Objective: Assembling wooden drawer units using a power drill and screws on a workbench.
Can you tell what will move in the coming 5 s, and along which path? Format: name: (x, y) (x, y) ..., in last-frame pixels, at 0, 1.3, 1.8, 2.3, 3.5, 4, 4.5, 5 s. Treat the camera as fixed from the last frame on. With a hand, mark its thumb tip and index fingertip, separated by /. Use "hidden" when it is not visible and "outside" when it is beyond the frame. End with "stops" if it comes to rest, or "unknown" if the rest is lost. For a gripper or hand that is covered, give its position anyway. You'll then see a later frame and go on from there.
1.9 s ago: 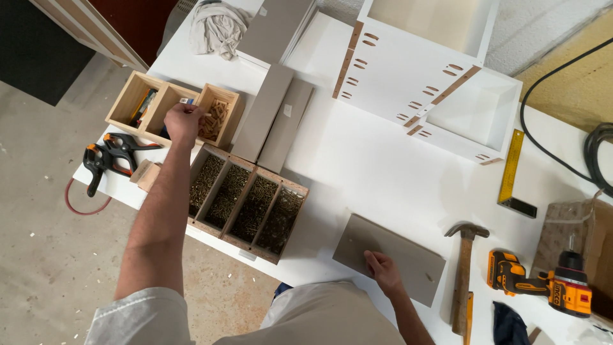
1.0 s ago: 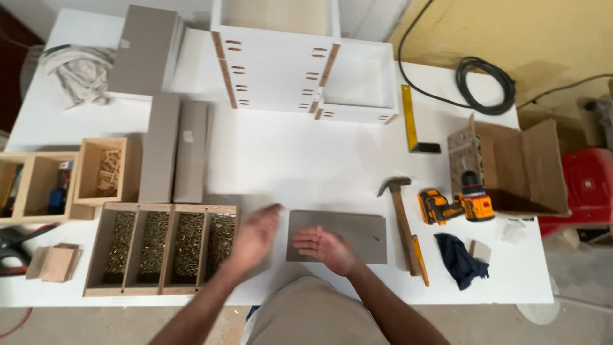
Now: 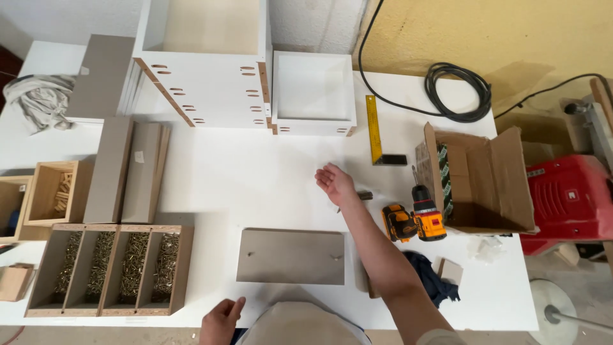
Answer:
deep white drawer box with beige bottom: (205, 34) (205, 34) (205, 34) (205, 34) (205, 34) (205, 34) (215, 1) (200, 102)
shallow white drawer box: (313, 89) (313, 87) (339, 86) (339, 106) (322, 108) (325, 115) stops
left hand: (242, 300)/(239, 317) (224, 295)/(225, 307) (232, 290)/(232, 303) (234, 303)/(232, 314) unknown
right hand: (327, 163)/(324, 169) (315, 118)/(311, 126) (334, 129)/(324, 133) (337, 148)/(328, 152) (326, 133)/(315, 148) (236, 28)/(220, 78) (231, 79)/(231, 81) (259, 155)/(251, 157)

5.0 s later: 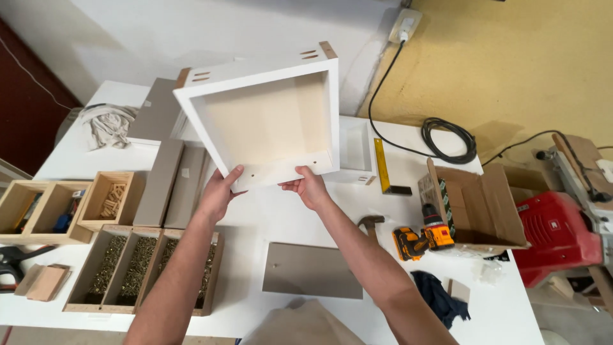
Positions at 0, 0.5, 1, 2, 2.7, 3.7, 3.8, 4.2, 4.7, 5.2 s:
deep white drawer box with beige bottom: (263, 120) (294, 184) (338, 260) (324, 252) (323, 260) (336, 252) (337, 253) (338, 252) (343, 254) (337, 256)
left hand: (244, 163)/(233, 163) (269, 233)/(261, 220) (301, 262)/(301, 250) (286, 271)/(269, 260) (292, 266)/(281, 250) (310, 215)/(307, 210) (314, 216)/(308, 210) (313, 218)/(309, 211) (318, 224)/(314, 214) (239, 275)/(244, 275)
right hand: (297, 169)/(288, 171) (355, 246)/(372, 209) (371, 285)/(363, 270) (354, 283)/(357, 271) (356, 280)/(358, 268) (363, 227)/(370, 215) (362, 230)/(369, 216) (370, 230)/(372, 215) (372, 235)/(373, 211) (419, 259)/(438, 253)

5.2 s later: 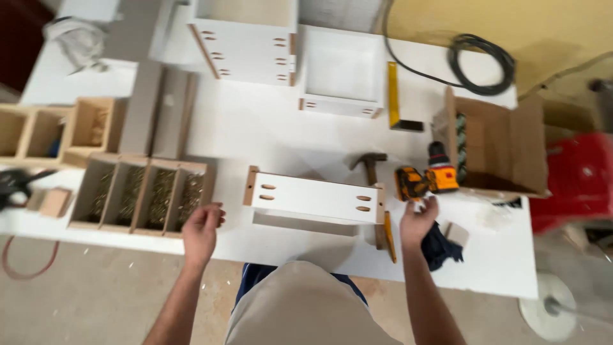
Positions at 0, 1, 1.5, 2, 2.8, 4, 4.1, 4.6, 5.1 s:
deep white drawer box with beige bottom: (314, 199) (314, 199) (314, 199) (314, 199) (314, 199) (323, 189) (324, 188) (329, 189) (330, 194)
orange cordless drill: (433, 175) (408, 295) (328, 300) (309, 293) (325, 297) (346, 235) stops
small brass screw: hidden hidden hidden (246, 249) (261, 256) hidden hidden hidden hidden
left hand: (215, 209)/(219, 209) (178, 217)/(193, 212) (186, 202)/(194, 202) (240, 253)/(248, 245) (273, 260)/(275, 263) (331, 211)/(335, 209) (330, 209)/(334, 208) (321, 216)/(329, 214) (317, 216)/(326, 215)
right hand: (412, 201)/(434, 197) (393, 282)/(392, 284) (314, 298)/(324, 310) (297, 302)/(309, 289) (315, 310)/(322, 302) (335, 232)/(350, 237) (332, 233)/(344, 241) (332, 226)/(340, 238) (334, 227)/(342, 234)

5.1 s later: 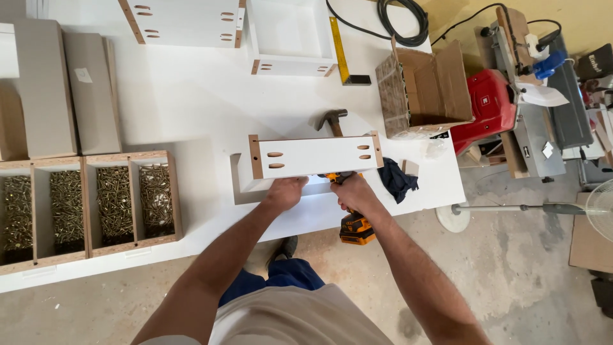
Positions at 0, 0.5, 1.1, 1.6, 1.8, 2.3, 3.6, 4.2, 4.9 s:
orange cordless drill: (345, 192) (345, 192) (345, 191) (344, 193) (347, 205) (342, 235) (300, 188) (284, 183) (285, 184)
small brass screw: hidden hidden hidden hidden hidden (285, 210) (262, 181) hidden hidden
left hand: (299, 185)/(306, 182) (299, 186)/(308, 180) (302, 184)/(309, 181) (301, 182)/(308, 178) (298, 184)/(307, 179) (280, 200)/(280, 200) (266, 190)/(262, 192) (290, 196)/(291, 194) (293, 204)/(286, 186)
right hand: (334, 187)/(340, 192) (334, 187)/(339, 195) (333, 189)/(339, 192) (332, 194)/(342, 195) (339, 215)/(348, 224) (336, 246)/(341, 236) (300, 196)/(312, 201) (284, 186)/(299, 189) (282, 184)/(301, 190)

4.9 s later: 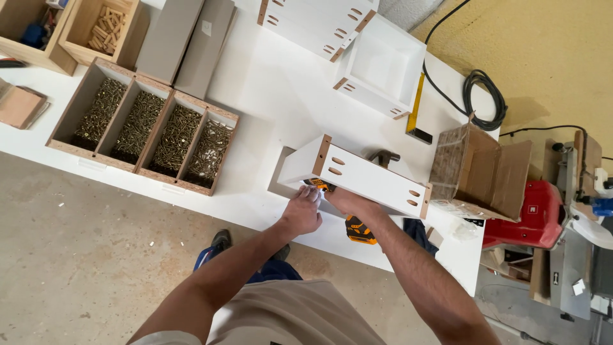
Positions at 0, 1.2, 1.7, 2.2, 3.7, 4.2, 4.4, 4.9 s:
deep white drawer box with beige bottom: (362, 179) (361, 177) (360, 180) (350, 176) (408, 186) (482, 223) (466, 219) (398, 192)
gray drawer front panel: (281, 182) (281, 182) (281, 182) (281, 182) (399, 222) (467, 304) (437, 305) (348, 174)
orange cordless drill: (328, 191) (324, 189) (325, 206) (398, 301) (491, 273) stops
left hand: (318, 213)/(319, 195) (318, 214)/(318, 194) (320, 217)/(317, 196) (322, 209)/(310, 178) (389, 192)/(423, 171) (471, 148)/(517, 144) (482, 151)/(525, 155) (323, 110)/(352, 135)
right hand: (323, 189)/(338, 203) (316, 179)/(326, 180) (326, 223)/(333, 213) (383, 295)/(385, 302) (415, 273)/(407, 276) (504, 231)/(487, 256) (468, 244)/(451, 233) (416, 224)/(415, 167)

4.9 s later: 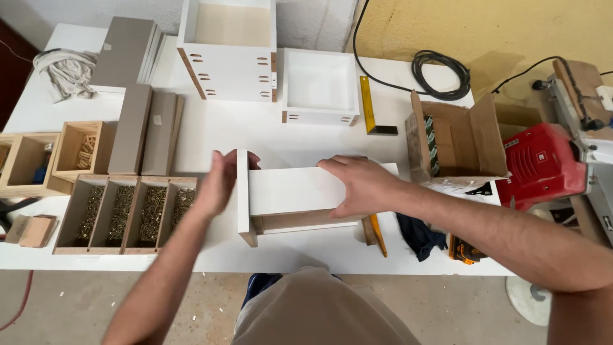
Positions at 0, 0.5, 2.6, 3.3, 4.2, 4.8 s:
deep white drawer box with beige bottom: (311, 196) (293, 199) stops
gray drawer front panel: (246, 196) (241, 197) (227, 195) stops
orange cordless drill: (466, 251) (466, 251) (466, 251) (510, 242) (392, 183) (395, 180)
left hand: (209, 152)/(261, 161) (221, 157)/(254, 163) unknown
right hand: (337, 219)/(320, 167) (308, 223)/(301, 178) (390, 277)/(387, 280) (476, 251)/(500, 246) (380, 186)/(384, 184) (409, 253)/(410, 232)

